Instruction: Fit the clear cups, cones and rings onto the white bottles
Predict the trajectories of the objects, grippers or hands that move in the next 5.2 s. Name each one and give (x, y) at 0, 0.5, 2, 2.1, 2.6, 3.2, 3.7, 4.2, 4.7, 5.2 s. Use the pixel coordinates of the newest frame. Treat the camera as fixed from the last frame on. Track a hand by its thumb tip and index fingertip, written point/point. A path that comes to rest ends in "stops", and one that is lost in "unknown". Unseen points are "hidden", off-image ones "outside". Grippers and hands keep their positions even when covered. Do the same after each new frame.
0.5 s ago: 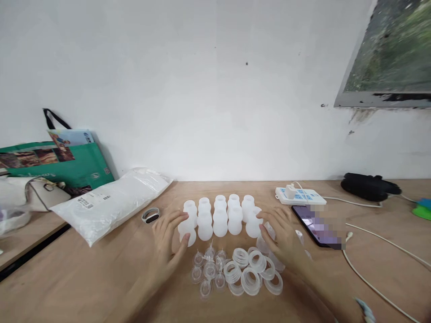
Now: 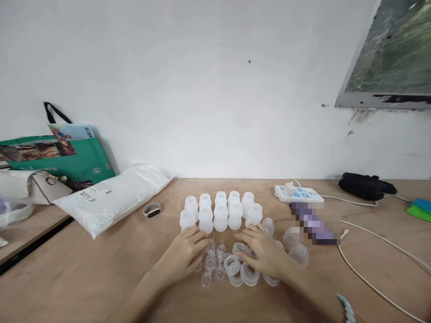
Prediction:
translucent screw ring: (240, 249) (241, 237) (227, 251) (224, 255) (224, 256) (224, 258) (222, 258) (227, 256) (238, 238) (243, 232)
clear cone-shaped teat: hidden hidden (232, 250) (230, 256) (229, 256) (230, 257) (230, 256) (234, 254) (245, 236) (250, 230)
left hand: (205, 250)/(214, 250) (207, 241)/(209, 246) (228, 269)/(224, 243) (230, 269)/(223, 241) (229, 267)/(228, 247) (229, 271)/(227, 249) (228, 270)/(223, 249) (223, 268)/(217, 229) (194, 223)/(180, 205) (194, 224)/(186, 215)
right hand: (238, 254)/(234, 241) (242, 240)/(234, 227) (230, 257)/(232, 251) (227, 263)/(233, 255) (229, 253)/(235, 259) (233, 252)/(237, 263) (233, 247)/(240, 258) (225, 264)/(226, 248) (236, 245)/(237, 230) (240, 237)/(240, 224)

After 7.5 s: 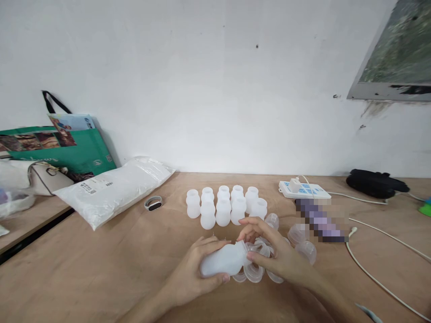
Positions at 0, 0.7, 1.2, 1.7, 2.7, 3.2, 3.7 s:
white plastic bottle: (223, 260) (223, 261) (225, 262) (227, 258) (221, 246) (222, 246) (223, 253)
translucent screw ring: (242, 252) (242, 252) (244, 255) (243, 253) (236, 238) (237, 239) (240, 245)
clear cone-shaped teat: (250, 249) (249, 249) (253, 253) (250, 247) (245, 234) (246, 236) (249, 242)
clear domed cup: hidden hidden hidden hidden hidden (282, 206) (251, 243)
left hand: (233, 279)/(234, 247) (233, 280)/(233, 247) (233, 282)/(235, 247) (220, 262)/(235, 242) (217, 247)/(223, 230) (219, 250)/(223, 231) (219, 261)/(227, 233)
right hand: (246, 253)/(238, 226) (244, 258)/(237, 232) (242, 267)/(238, 247) (238, 251)/(248, 255) (279, 222)/(275, 222) (289, 206)/(282, 199) (253, 250)/(245, 234)

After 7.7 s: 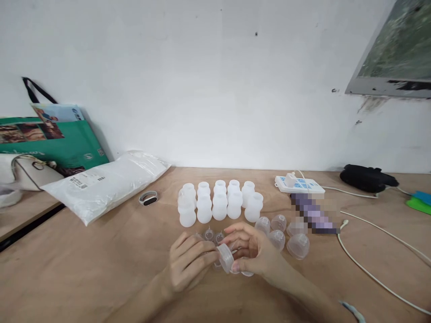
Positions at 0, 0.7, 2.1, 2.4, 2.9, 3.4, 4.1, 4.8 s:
white plastic bottle: (189, 189) (189, 189) (189, 189) (189, 189) (189, 189) (170, 193) (213, 254) (218, 261)
translucent screw ring: (226, 257) (221, 255) (220, 250) (229, 261) (237, 239) (240, 236) (243, 230) (237, 247)
clear cone-shaped teat: (220, 257) (226, 254) (230, 249) (236, 260) (245, 239) (248, 235) (251, 226) (245, 243)
left hand: (211, 254)/(219, 257) (215, 247)/(217, 250) (227, 268)/(224, 238) (234, 285)/(236, 247) (167, 181)/(179, 184) (179, 193)/(172, 189) (222, 239)/(232, 234) (228, 263)/(228, 244)
right hand: (228, 275)/(226, 238) (226, 257)/(221, 252) (238, 244)/(238, 254) (226, 272)/(224, 240) (235, 248)/(236, 233) (238, 243)/(238, 229) (241, 243)/(238, 219) (232, 255)/(232, 237)

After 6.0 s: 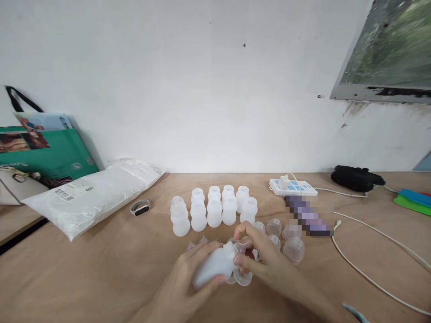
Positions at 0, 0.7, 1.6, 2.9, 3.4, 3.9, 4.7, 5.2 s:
white plastic bottle: (214, 266) (223, 280) (210, 256) (148, 181) (166, 190) (182, 198) stops
translucent screw ring: (232, 252) (237, 266) (224, 242) (139, 166) (162, 181) (181, 194) stops
translucent screw ring: hidden hidden (248, 250) (248, 250) (248, 250) (248, 250) (247, 248) (241, 233)
clear cone-shaped teat: (240, 248) (247, 261) (232, 234) hidden hidden hidden hidden hidden
clear cone-shaped teat: hidden hidden hidden (202, 260) (202, 260) (202, 260) (204, 245) (205, 236)
clear domed cup: (273, 228) (273, 228) (269, 201) (134, 161) (159, 177) (180, 189) stops
left hand: (224, 278)/(225, 252) (229, 293)/(233, 255) (215, 268)/(210, 237) (153, 180)/(154, 175) unknown
right hand: (231, 259)/(234, 243) (230, 266)/(235, 259) (271, 207)/(265, 199) (261, 212)/(257, 199) (258, 212)/(254, 204) (242, 243)/(238, 238) (249, 258)/(236, 249) (242, 241)/(234, 226)

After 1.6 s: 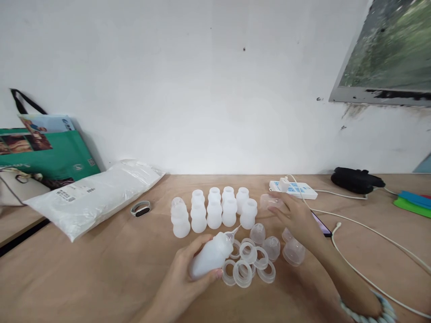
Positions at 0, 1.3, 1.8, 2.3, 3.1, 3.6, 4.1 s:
white plastic bottle: (209, 257) (149, 182) (167, 191) (182, 199) stops
translucent screw ring: (224, 243) (140, 168) (163, 183) (181, 195) stops
translucent screw ring: (248, 252) (248, 252) (248, 252) (248, 252) (246, 249) (240, 234) (226, 255)
clear cone-shaped teat: hidden (202, 261) (202, 261) (202, 261) (204, 246) (205, 237) (206, 249)
clear domed cup: (269, 203) (136, 162) (160, 178) (180, 190) stops
left hand: (214, 269)/(209, 238) (154, 182)/(155, 176) unknown
right hand: (270, 209)/(265, 200) (260, 213)/(256, 200) (257, 214)/(253, 206) (242, 244)/(237, 239) (249, 260)/(235, 251) (241, 242)/(234, 227) (238, 266)/(230, 250)

